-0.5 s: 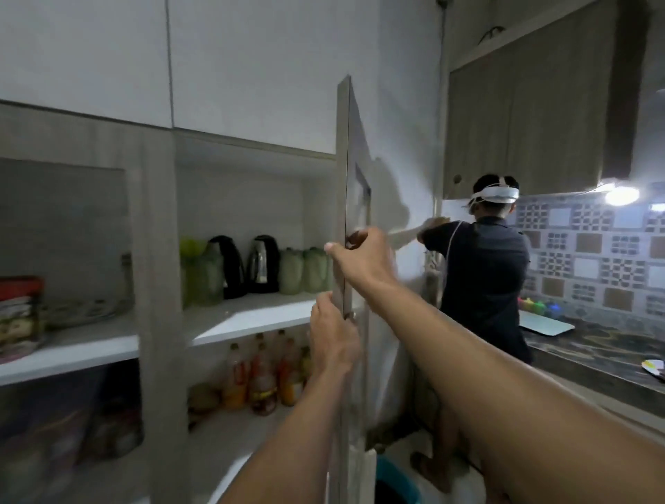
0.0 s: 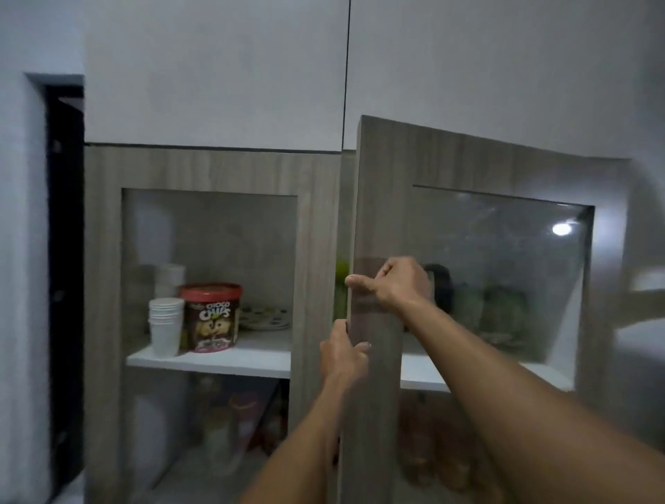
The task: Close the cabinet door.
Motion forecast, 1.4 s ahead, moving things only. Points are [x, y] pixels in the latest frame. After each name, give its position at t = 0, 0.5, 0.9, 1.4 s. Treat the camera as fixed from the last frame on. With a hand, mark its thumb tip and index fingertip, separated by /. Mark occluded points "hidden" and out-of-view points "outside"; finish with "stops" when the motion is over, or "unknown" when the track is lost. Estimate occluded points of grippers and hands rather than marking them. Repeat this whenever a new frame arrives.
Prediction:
wood-framed glass cabinet door: [488, 327] [473, 307] [451, 293] [437, 291]
left hand: [365, 339]/[357, 327] [355, 318]/[341, 307] [355, 309]/[308, 272] [355, 313]/[308, 274]
right hand: [337, 275]/[370, 287] [340, 272]/[359, 271] stops

